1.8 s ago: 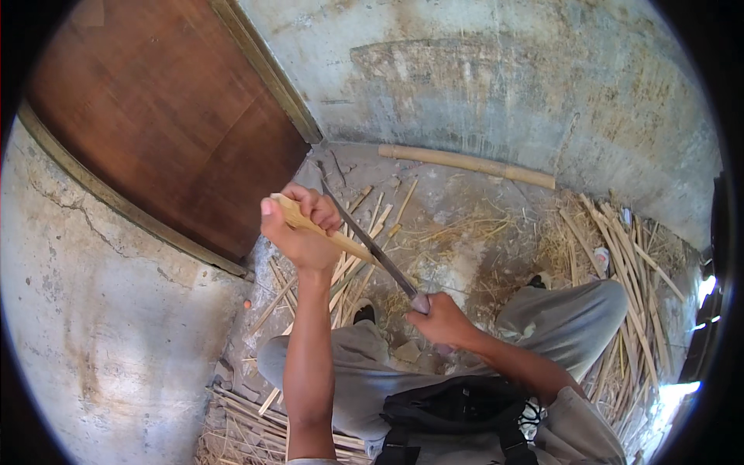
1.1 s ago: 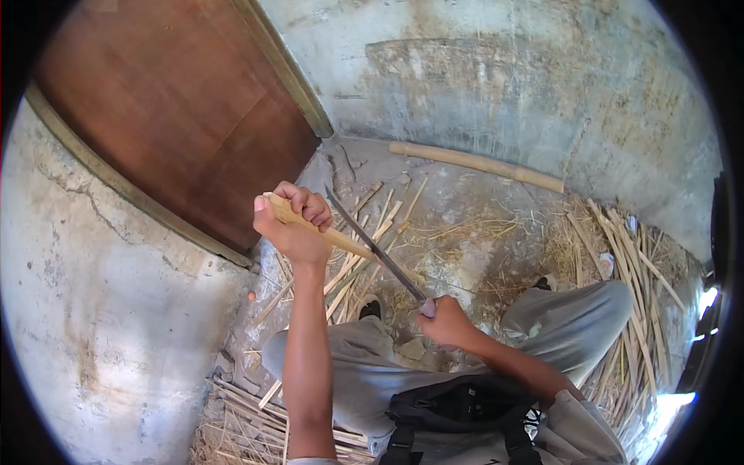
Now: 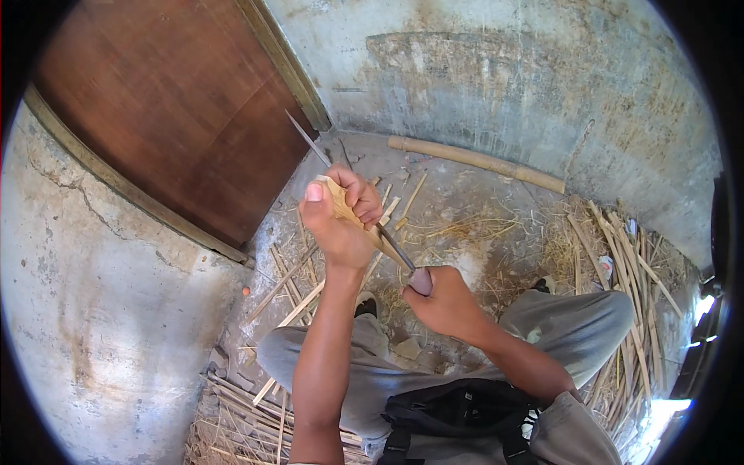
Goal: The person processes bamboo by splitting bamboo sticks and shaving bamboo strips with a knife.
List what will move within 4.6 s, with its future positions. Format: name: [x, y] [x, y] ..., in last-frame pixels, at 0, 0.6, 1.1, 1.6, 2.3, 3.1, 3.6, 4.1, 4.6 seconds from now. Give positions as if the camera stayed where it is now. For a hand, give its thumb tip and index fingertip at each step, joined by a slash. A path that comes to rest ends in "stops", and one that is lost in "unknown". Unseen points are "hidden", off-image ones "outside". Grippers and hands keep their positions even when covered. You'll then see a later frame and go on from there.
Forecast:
long split bamboo strip: [363, 228] [349, 226] [354, 242] [349, 238] [350, 246] [325, 228] [318, 235] [319, 239] [337, 237]
machete with wooden handle: [378, 227] [373, 242] [361, 240] [359, 241] [408, 274] [385, 269] [413, 288] [399, 283] [414, 281]
left hand: [301, 176]/[346, 201] [263, 177]/[309, 192] [261, 193]/[307, 205] [250, 192]/[299, 206] [257, 215]/[311, 228] [218, 181]/[259, 193] [213, 194]/[251, 204] [212, 198]/[252, 208] [233, 194]/[280, 208]
right hand: [409, 293]/[422, 298] [403, 311]/[416, 315] [401, 310]/[416, 312] [400, 309]/[410, 311] [421, 319]/[430, 322] [413, 311]/[422, 313] [436, 323]/[443, 325] [426, 330]/[434, 330] [433, 325]/[442, 331]

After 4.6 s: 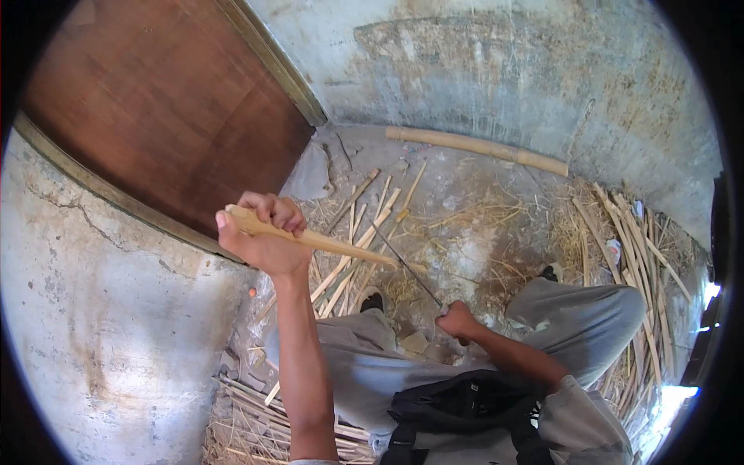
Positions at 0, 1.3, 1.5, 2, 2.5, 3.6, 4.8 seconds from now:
long split bamboo strip: [320, 242] [318, 238] [312, 241] [317, 231] [312, 237] [319, 227] [375, 180]
machete with wooden handle: [413, 274] [397, 279] [420, 294] [398, 279] [388, 277] [420, 272] [386, 87]
left hand: [211, 209]/[261, 217] [203, 207]/[247, 213] [186, 220]/[229, 223] [204, 198]/[253, 208] [200, 208]/[247, 216] [220, 191]/[268, 205] [311, 106]/[352, 90]
right hand: [434, 318]/[444, 324] [420, 315]/[427, 319] [438, 331]/[443, 326] [423, 316]/[430, 319] [420, 318]/[425, 319] [441, 315]/[450, 320] [388, 213]/[407, 197]

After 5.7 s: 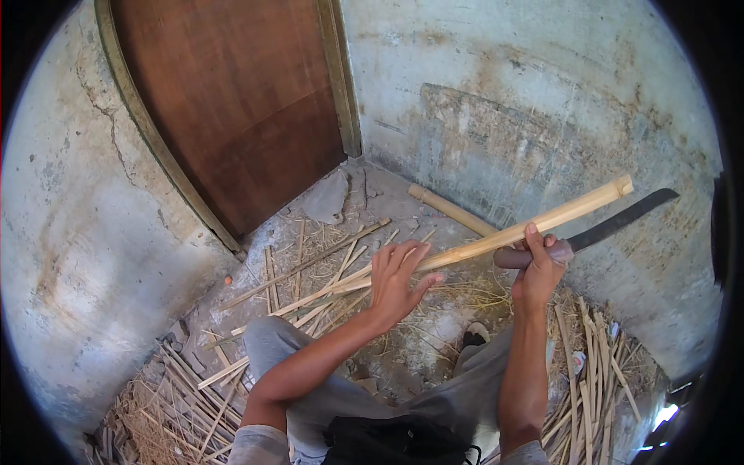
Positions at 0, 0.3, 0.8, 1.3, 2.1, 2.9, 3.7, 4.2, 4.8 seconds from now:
long split bamboo strip: [479, 246] [487, 248] [473, 251] [491, 240] [494, 249] [499, 262] [405, 249] [319, 254] [317, 241]
machete with wooden handle: [593, 235] [595, 240] [580, 248] [590, 273] [580, 273] [590, 282] [520, 266] [512, 276] [470, 273]
thin bamboo sliver: hidden hidden hidden [320, 188] [339, 229] [285, 224] hidden hidden hidden
left hand: [438, 277]/[430, 242] [460, 275]/[455, 249] [445, 249]/[445, 248] [309, 214]/[309, 217] [350, 242]/[337, 222] [303, 228]/[295, 229] [295, 231]/[338, 198] [223, 220]/[236, 253] [329, 221]/[331, 251]
right hand: [531, 229]/[548, 242] [533, 233]/[549, 247] [535, 231]/[543, 249] [585, 240]/[582, 250] [597, 253]/[590, 257] [606, 262]/[597, 268] [540, 242]/[530, 245] [480, 268]/[481, 270] [469, 304]/[474, 326]

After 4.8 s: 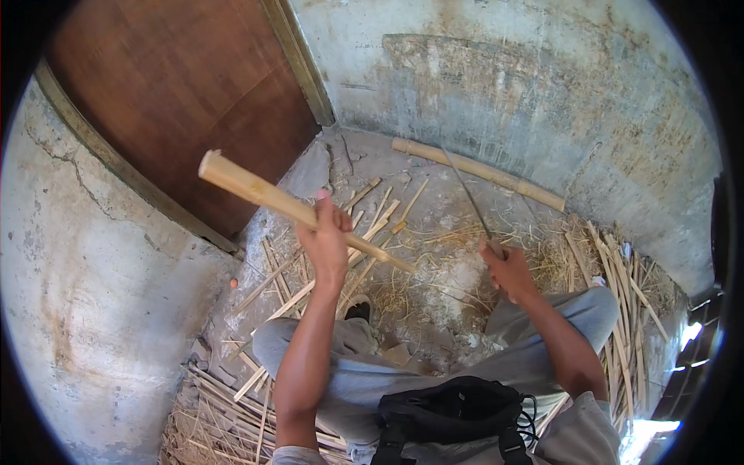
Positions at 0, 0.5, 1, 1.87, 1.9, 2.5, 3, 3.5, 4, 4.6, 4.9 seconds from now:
long split bamboo strip: [312, 217] [309, 205] [288, 222] [317, 227] [317, 227] [328, 217] [326, 224] [336, 224] [333, 220] [355, 215] [357, 222]
machete with wooden handle: [478, 215] [471, 295] [457, 298] [435, 293] [434, 292] [409, 284] [429, 247] [413, 284] [419, 244] [419, 306] [413, 286]
left hand: [319, 192]/[329, 224] [320, 180]/[331, 214] [286, 191]/[302, 221] [325, 206]/[334, 229] [324, 206]/[334, 228] [335, 200]/[346, 223] [334, 206]/[349, 226] [345, 210]/[357, 226] [348, 202]/[352, 222] [366, 206]/[374, 222] [369, 214]/[381, 227]
right hand: [485, 248]/[494, 269] [494, 310]/[506, 307] [480, 303]/[492, 303] [444, 321]/[454, 328] [445, 323]/[456, 328] [424, 324]/[434, 328] [417, 305]/[422, 316] [419, 324]/[428, 332] [419, 299]/[427, 312] [425, 320]/[431, 330] [422, 330]/[428, 335]

